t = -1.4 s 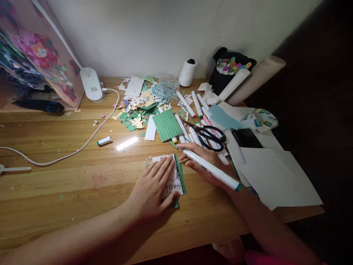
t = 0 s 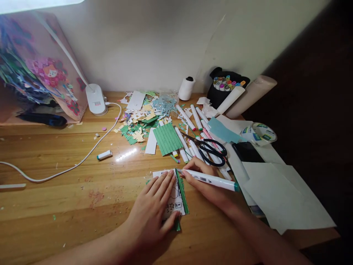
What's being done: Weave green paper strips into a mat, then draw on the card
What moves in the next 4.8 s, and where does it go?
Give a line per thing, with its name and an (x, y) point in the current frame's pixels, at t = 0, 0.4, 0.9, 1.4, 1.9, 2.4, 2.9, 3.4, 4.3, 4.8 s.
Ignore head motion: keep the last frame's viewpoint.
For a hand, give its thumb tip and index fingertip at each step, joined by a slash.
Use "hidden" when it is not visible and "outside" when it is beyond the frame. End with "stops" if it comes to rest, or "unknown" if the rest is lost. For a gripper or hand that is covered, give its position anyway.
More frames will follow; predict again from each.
white marker with teal end: (210, 180) (211, 178) (209, 178) (212, 176) (210, 176) (206, 180) (205, 184) (220, 177) (210, 190) (209, 197)
white card with drawing: (171, 193) (170, 194) (170, 194) (170, 194) (170, 194) (170, 194) (171, 193) (171, 196) (129, 197) (117, 198)
left hand: (176, 211)/(178, 177) (177, 212)/(178, 178) (178, 211)/(178, 177) (178, 212)/(178, 178) (178, 212)/(178, 177) (179, 212)/(178, 177) (178, 212)/(177, 178) (184, 223)/(178, 178) (135, 223)/(139, 185) (133, 228)/(132, 188)
right hand: (184, 172)/(187, 175) (184, 171)/(190, 177) (184, 170)/(187, 172) (185, 173)/(192, 180) (185, 181)/(193, 186) (185, 192)/(195, 197) (187, 201)/(195, 202) (190, 180)/(192, 182) (182, 182)/(176, 177) (185, 179)/(178, 173)

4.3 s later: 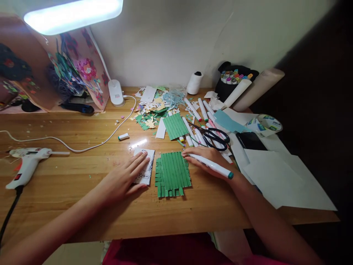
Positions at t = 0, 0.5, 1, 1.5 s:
white marker with teal end: (211, 165) (208, 168) (197, 163) (224, 148)
white card with drawing: (143, 167) (135, 165) (132, 165) (135, 159)
green paper strip square: (175, 170) (175, 170) (176, 170) (195, 139)
left hand: (148, 185)/(152, 159) (147, 187)/(146, 160) (165, 180)/(166, 164) (150, 165)/(144, 149)
right hand: (187, 158)/(182, 155) (189, 155)/(184, 151) (184, 158)/(187, 151) (205, 141)/(216, 134)

